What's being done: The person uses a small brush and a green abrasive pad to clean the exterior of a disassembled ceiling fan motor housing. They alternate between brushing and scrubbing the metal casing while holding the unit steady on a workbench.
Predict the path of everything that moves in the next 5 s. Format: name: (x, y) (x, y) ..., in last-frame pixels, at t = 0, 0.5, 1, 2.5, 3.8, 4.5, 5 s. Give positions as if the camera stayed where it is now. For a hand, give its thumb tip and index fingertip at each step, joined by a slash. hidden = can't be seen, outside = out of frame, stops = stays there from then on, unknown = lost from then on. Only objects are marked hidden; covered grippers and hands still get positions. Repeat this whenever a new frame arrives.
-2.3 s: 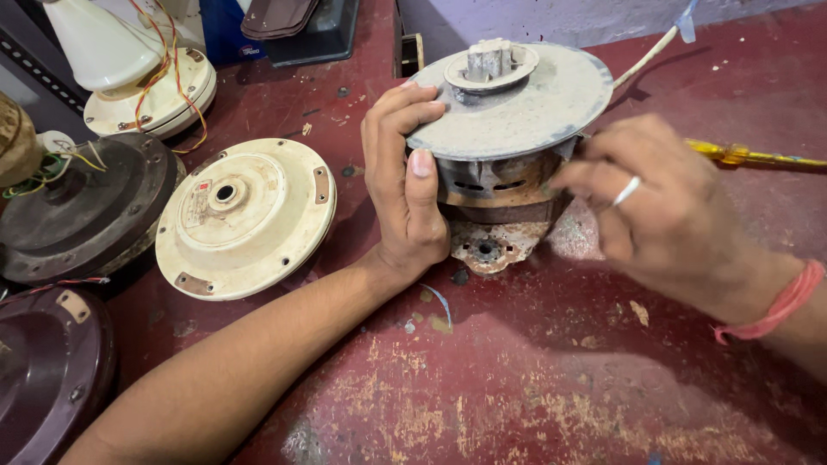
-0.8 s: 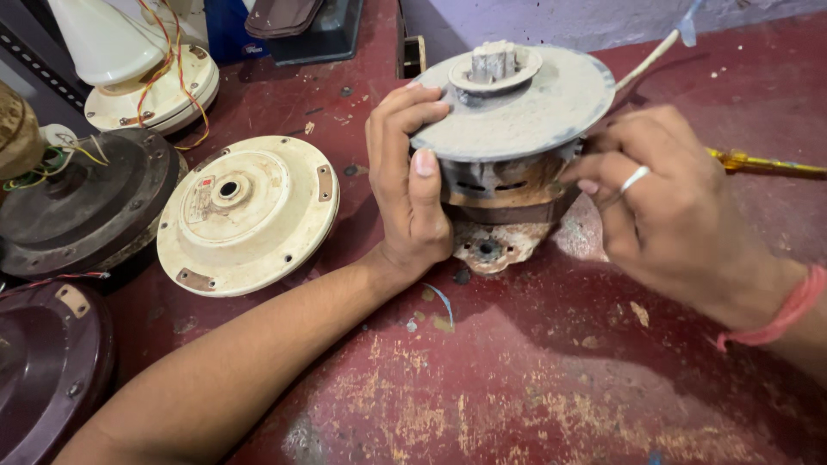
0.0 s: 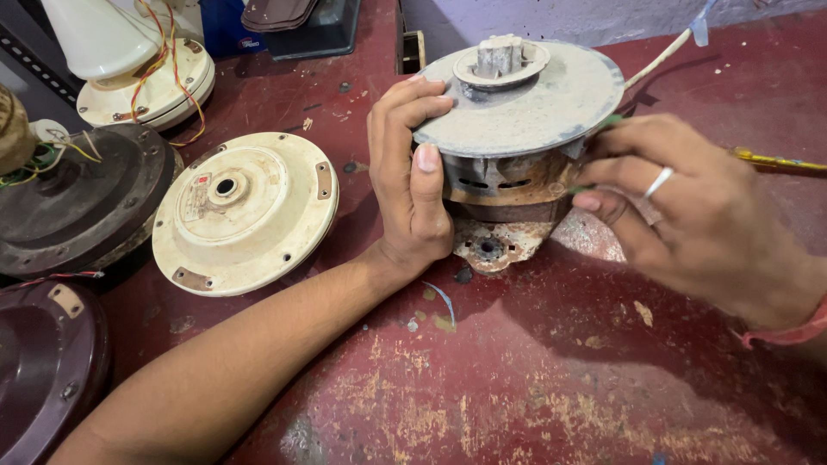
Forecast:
green abrasive strip: (597, 155) hidden hidden hidden (587, 139) (596, 139) (604, 183)
right hand: (580, 209)/(594, 186) (574, 189)/(587, 178) (581, 188)/(590, 174) (575, 168)/(583, 156) (569, 169)/(578, 158) (569, 163)/(578, 161) (644, 154)/(653, 162)

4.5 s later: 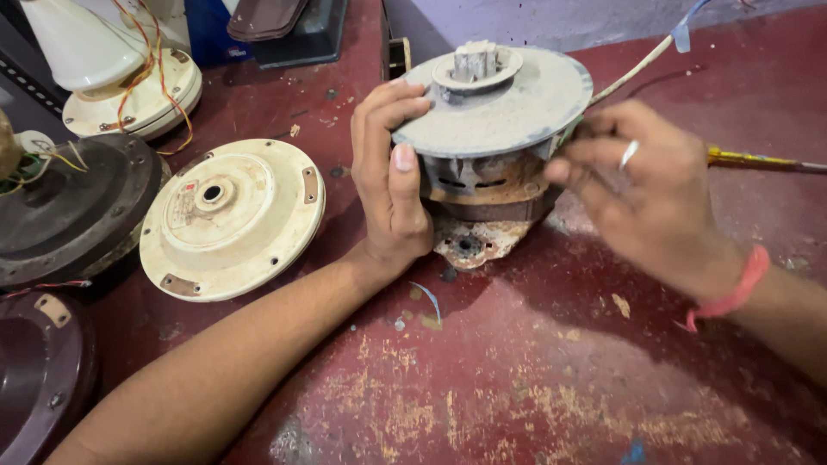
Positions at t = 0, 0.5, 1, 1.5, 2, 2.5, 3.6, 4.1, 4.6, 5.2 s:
green abrasive strip: (569, 142) (577, 183) (586, 225) stops
yellow-handled screwdriver: (721, 156) (721, 156) (715, 152) (774, 37) (673, 91) (679, 92) (680, 85) (687, 97) (668, 93) (649, 100)
right hand: (543, 166)/(552, 163) (615, 155)/(624, 163) (747, 161)/(729, 144) (761, 14)/(728, 62) (650, 91)/(624, 107) (645, 91)/(633, 103) (644, 94)/(645, 92) (644, 99)/(640, 98) (644, 91)/(640, 95) (626, 95)/(617, 100)

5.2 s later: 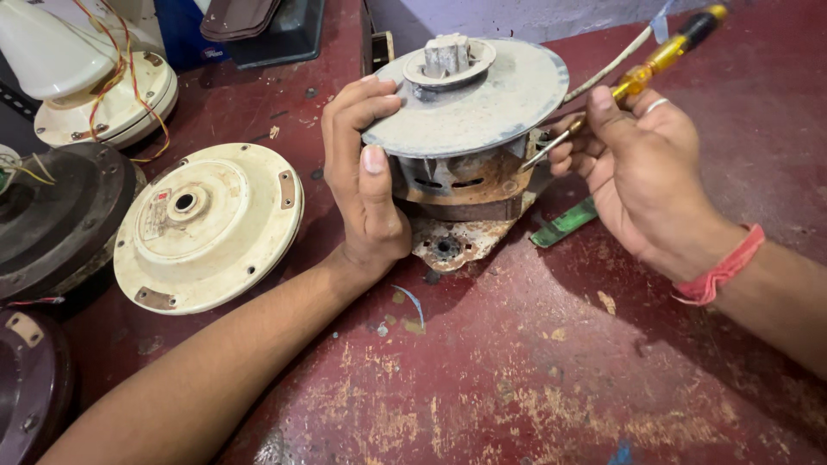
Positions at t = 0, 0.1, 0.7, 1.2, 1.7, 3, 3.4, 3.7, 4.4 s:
yellow-handled screwdriver: (625, 88) (632, 76) (620, 72) (622, 88) (633, 76) (649, 79) (627, 72) (635, 73) (669, 93)
right hand: (609, 82)/(601, 89) (610, 74)/(597, 82) (611, 73)/(598, 80) (607, 81)/(594, 86) (605, 78)/(586, 85) (622, 74)/(601, 88) (599, 80)/(588, 83) (602, 90)/(590, 92) (623, 90)/(623, 94)

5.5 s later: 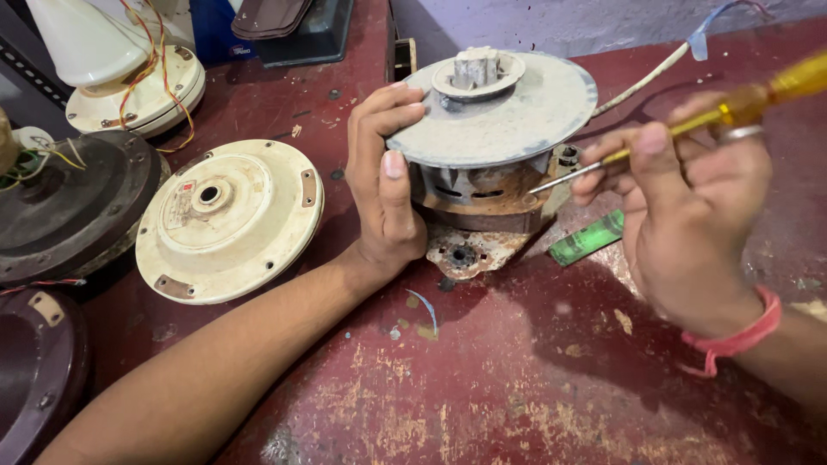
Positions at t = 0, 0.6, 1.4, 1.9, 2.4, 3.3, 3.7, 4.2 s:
yellow-handled screwdriver: (721, 112) (724, 217) (695, 264) (670, 300) (733, 307) (707, 289) (697, 279) (700, 272)
right hand: (658, 114)/(659, 120) (647, 203)/(675, 188) (602, 233)/(638, 219) (565, 241)/(569, 229) (574, 235)/(583, 244) (555, 204)/(568, 222) (558, 205)/(575, 221) (565, 201)/(580, 213)

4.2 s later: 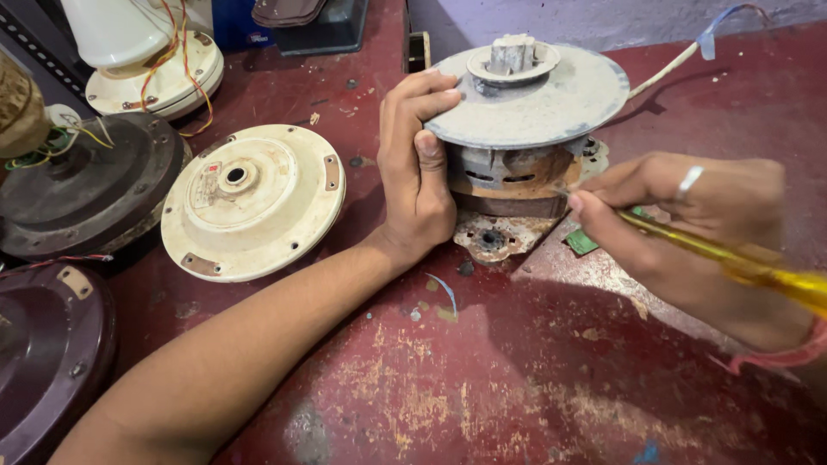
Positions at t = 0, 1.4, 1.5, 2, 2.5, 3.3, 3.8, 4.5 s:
yellow-handled screwdriver: (726, 260) (776, 145) (778, 138) (763, 119) (804, 110) (790, 90) (778, 104) (774, 105)
right hand: (591, 189)/(605, 202) (634, 149)/(635, 146) (631, 148)/(634, 142) (606, 151)/(604, 150) (620, 140)/(626, 135) (608, 143)/(625, 135) (602, 152)/(618, 144) (596, 153)/(611, 146)

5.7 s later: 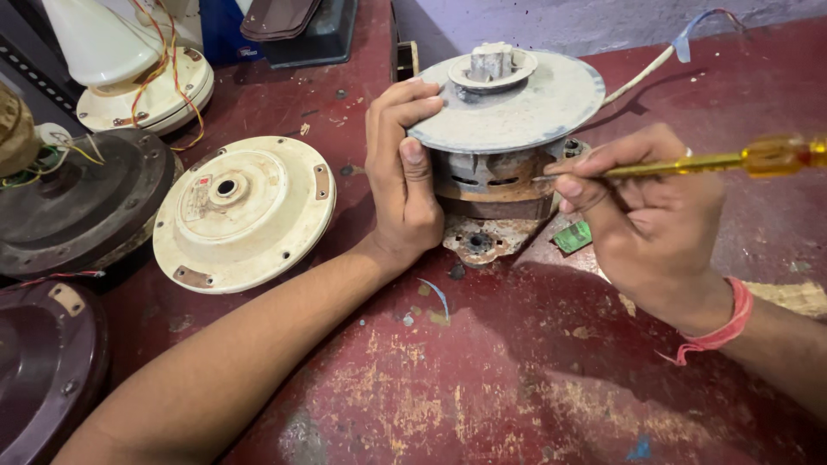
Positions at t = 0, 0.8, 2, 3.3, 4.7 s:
yellow-handled screwdriver: (743, 160) (711, 220) (724, 245) (735, 246) (719, 252)
left hand: (411, 138)/(434, 111) (411, 140)/(435, 113) (455, 173)/(457, 110) (431, 147)/(441, 122) (434, 147)/(443, 120)
right hand: (567, 178)/(578, 168) (556, 206)/(548, 191) (590, 191)/(589, 198) (602, 188)/(595, 199) (597, 183)/(594, 196)

